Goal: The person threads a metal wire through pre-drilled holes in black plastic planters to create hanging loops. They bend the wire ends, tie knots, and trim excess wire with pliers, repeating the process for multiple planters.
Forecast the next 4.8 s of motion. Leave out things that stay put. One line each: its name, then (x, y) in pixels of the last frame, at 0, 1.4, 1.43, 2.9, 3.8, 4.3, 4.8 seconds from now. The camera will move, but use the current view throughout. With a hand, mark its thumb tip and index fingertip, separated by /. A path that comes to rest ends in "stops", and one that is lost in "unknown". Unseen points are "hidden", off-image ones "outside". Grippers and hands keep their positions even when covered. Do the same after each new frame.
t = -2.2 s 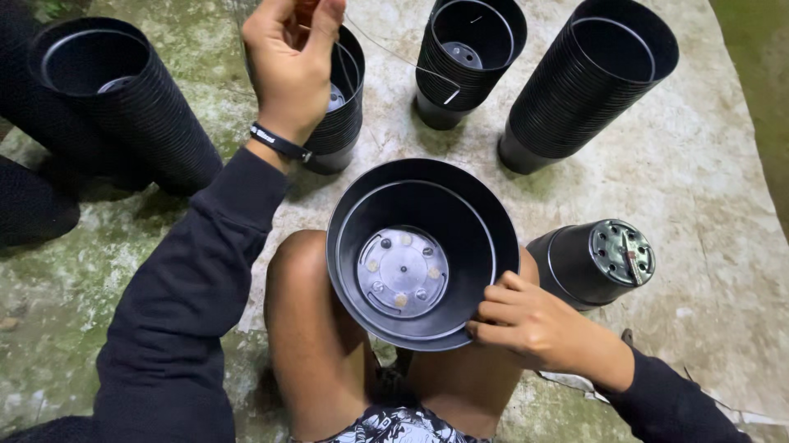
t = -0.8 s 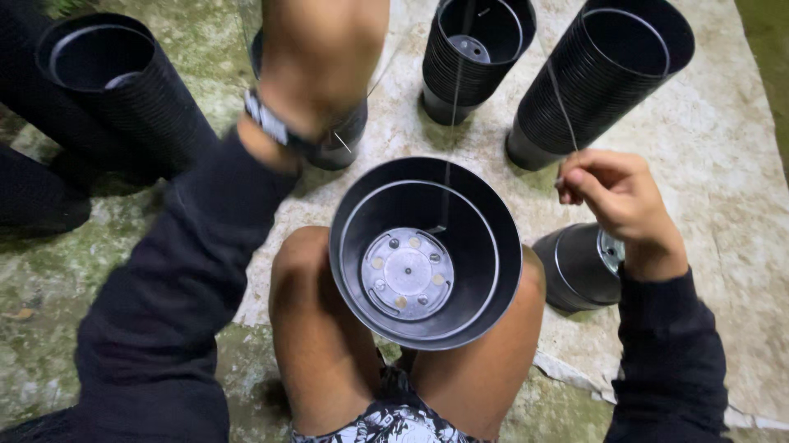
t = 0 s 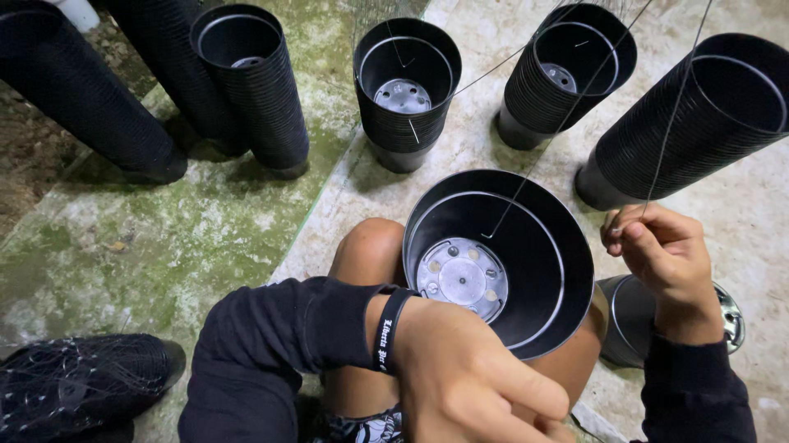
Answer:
three-legged metal wire hanger: (592, 74) (703, 138) (695, 134) (482, 106) (602, 96) (619, 132) (587, 109)
left hand: (547, 411)/(543, 413) (413, 137)/(421, 111) (412, 140)/(423, 124) (429, 186)/(431, 198) (428, 207)/(428, 210) (444, 205)/(442, 208) (459, 193)/(460, 198)
right hand: (632, 228)/(623, 238) (650, 252)/(635, 268) (645, 250)/(631, 263) (591, 265)/(595, 260) (601, 244)/(594, 227) (573, 225)/(579, 208) (545, 224)/(559, 186)

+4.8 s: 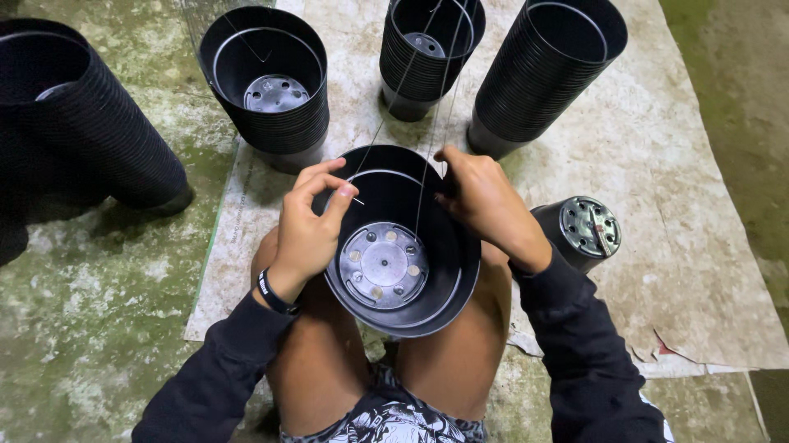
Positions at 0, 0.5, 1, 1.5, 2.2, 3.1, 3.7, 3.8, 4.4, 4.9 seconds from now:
black plastic planter: (399, 241) (394, 226) (398, 224) (396, 213) (382, 216) (388, 211) (398, 209) (398, 211) (403, 217) (402, 219)
three-legged metal wire hanger: (441, 80) (434, 54) (446, 61) (424, 55) (384, 50) (385, 58) (400, 55) (402, 55) (328, 68) (349, 89)
left hand: (349, 189)/(352, 193) (348, 180)/(349, 184) (348, 179)/(346, 181) (309, 158)/(306, 156) (356, 169)/(347, 165) (360, 162)/(352, 157) (359, 163)/(353, 164) (360, 164)/(354, 166) (366, 217)/(363, 178) (381, 237)/(368, 205)
right hand: (438, 196)/(439, 158) (435, 172)/(439, 154) (438, 168)/(441, 151) (340, 302)/(352, 233) (432, 214)/(431, 201) (442, 213)/(440, 200) (404, 220)/(418, 207) (404, 220)/(417, 207) (441, 236)/(455, 225) (407, 259)/(408, 231)

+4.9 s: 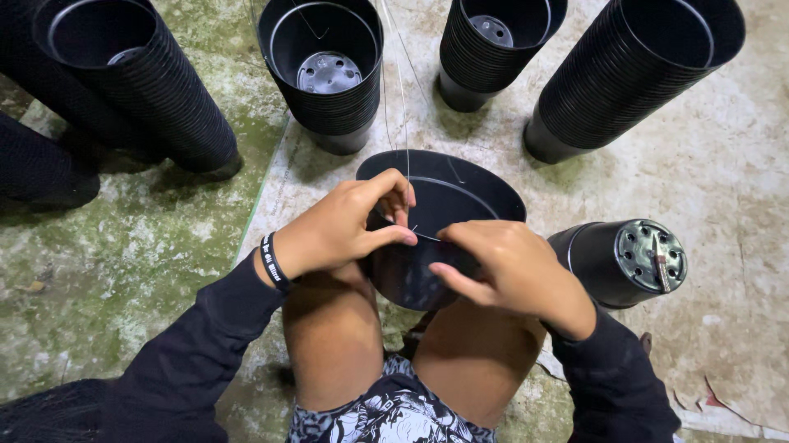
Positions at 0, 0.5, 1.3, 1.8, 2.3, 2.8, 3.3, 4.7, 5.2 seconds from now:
three-legged metal wire hanger: (401, 80) (343, 72) (349, 66) (317, 64) (302, 87) (406, 87) (405, 86) (404, 93) (397, 94)
left hand: (414, 243)/(405, 207) (413, 237)/(400, 209) (419, 255)/(401, 246) (426, 254)/(413, 244) (417, 256)/(417, 245) (422, 260)/(421, 249) (426, 262)/(424, 251) (429, 257)/(425, 254) (426, 250)/(423, 242)
right hand: (438, 270)/(444, 239) (425, 262)/(436, 241) (429, 268)/(440, 256) (436, 266)/(443, 253) (419, 238)/(426, 231) (438, 236)/(449, 236) (442, 236)/(449, 233) (455, 237)/(458, 236) (443, 233)/(447, 229)

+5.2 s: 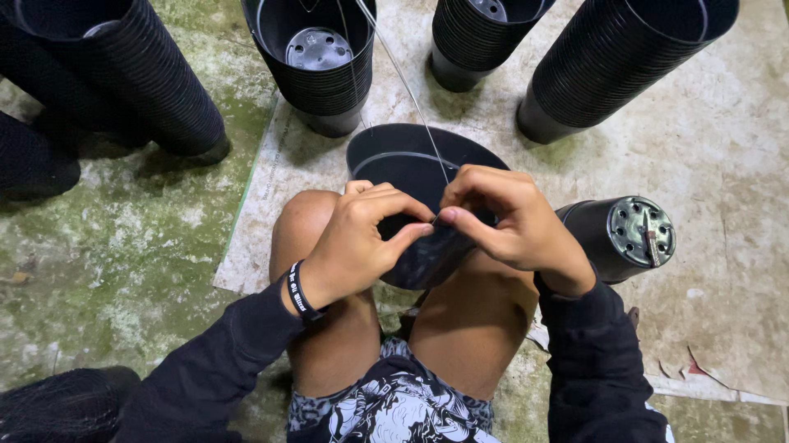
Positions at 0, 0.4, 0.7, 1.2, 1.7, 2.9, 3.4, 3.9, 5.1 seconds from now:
black plastic planter: (427, 204) (425, 204) (426, 204) (426, 201) (426, 202) (445, 193) (500, 109) (538, 97) (474, 86)
three-legged metal wire hanger: (397, 68) (397, 66) (418, 78) (412, 75) (400, 66) (406, 49) (443, 32) (473, 0) (286, 74)
left hand: (428, 232)/(424, 223) (429, 233)/(425, 225) (429, 233)/(428, 221) (423, 233)/(426, 225) (409, 252)/(425, 235) (437, 205)/(431, 199) (445, 130)/(436, 127) (450, 116)/(449, 117) (407, 111)/(400, 127)
right hand: (446, 214)/(450, 209) (443, 206)/(448, 212) (442, 200)/(447, 210) (441, 201)/(448, 211) (435, 193)/(439, 204) (468, 236)/(484, 223) (456, 175)/(467, 175) (475, 160)/(475, 162) (457, 177)/(460, 163)

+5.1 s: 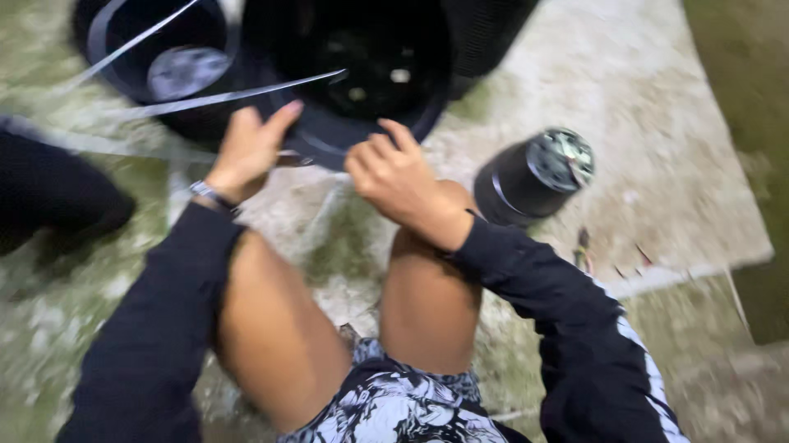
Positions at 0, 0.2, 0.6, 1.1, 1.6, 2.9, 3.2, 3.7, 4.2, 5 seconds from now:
black plastic planter: (345, 68) (330, 85) (307, 102) (298, 103) (326, 100) (371, 108) stops
three-legged metal wire hanger: (136, 111) (162, 101) (268, 91) (203, 107) (183, 98) (203, 154) (207, 161) (216, 168) (228, 172) (224, 200)
pliers with pink and yellow handles: (583, 253) (583, 253) (583, 253) (592, 251) (578, 253) (330, 244) (332, 240) (335, 239) (338, 241) (333, 246)
left hand: (290, 112)/(290, 130) (285, 120)/(290, 130) (253, 136)/(265, 153) (256, 146)/(259, 166) (271, 131)/(280, 147) (294, 135)/(290, 131) (294, 136)/(292, 134) (297, 135)/(295, 132) (296, 134)/(292, 121) (292, 138)/(290, 117)
right hand: (358, 167)/(356, 152) (435, 168)/(429, 145) (557, 260)/(572, 250) (568, 279)/(601, 248) (573, 265)/(589, 263) (364, 269)/(346, 254) (366, 261)/(348, 247) (369, 258)/(346, 243) (369, 260)/(348, 243) (357, 263)/(334, 239)

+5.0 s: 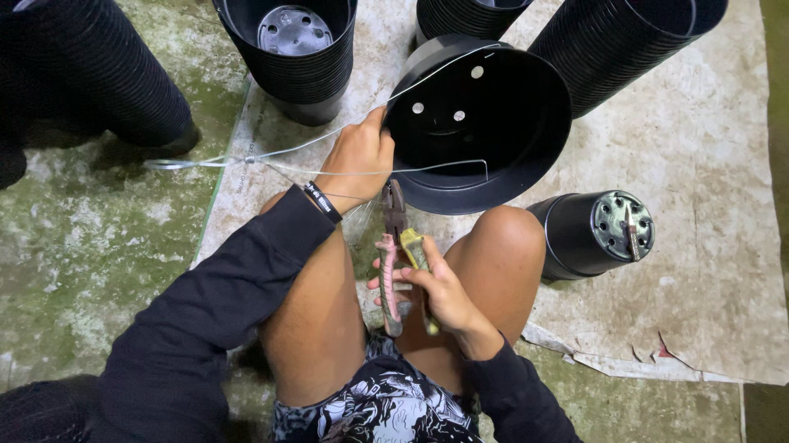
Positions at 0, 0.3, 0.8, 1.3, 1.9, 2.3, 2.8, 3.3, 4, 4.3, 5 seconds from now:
black plastic planter: (476, 124) (480, 124) (486, 123) (488, 117) (457, 67) (472, 83) (434, 99) (415, 87) (434, 205) (448, 164) (432, 216)
three-legged metal wire hanger: (302, 170) (315, 182) (314, 205) (320, 203) (244, 109) (248, 105) (302, 51) (307, 47) (478, 54) (580, 24) (569, 77)
pliers with pink and yellow handles: (401, 250) (401, 251) (398, 254) (398, 254) (385, 269) (431, 225) (463, 229) (463, 229) (463, 229) (463, 229) hidden
left hand: (386, 132)/(387, 110) (388, 136)/(394, 103) (388, 142)/(390, 105) (393, 139)/(395, 97) (365, 85)/(366, 74) (379, 111)/(374, 121) (368, 124)/(359, 83) (373, 103)/(351, 108) (370, 164)/(363, 161) (421, 147)/(404, 141) (443, 229)/(437, 213)
right hand: (406, 269)/(389, 239) (392, 273)/(375, 257) (382, 271)/(374, 266) (378, 266)/(371, 259) (371, 263)/(370, 271) (427, 225)/(456, 220) (503, 173)/(524, 185) (386, 142)/(398, 135) (516, 107)/(504, 127) (570, 94)/(564, 76) (462, 197)/(461, 192)

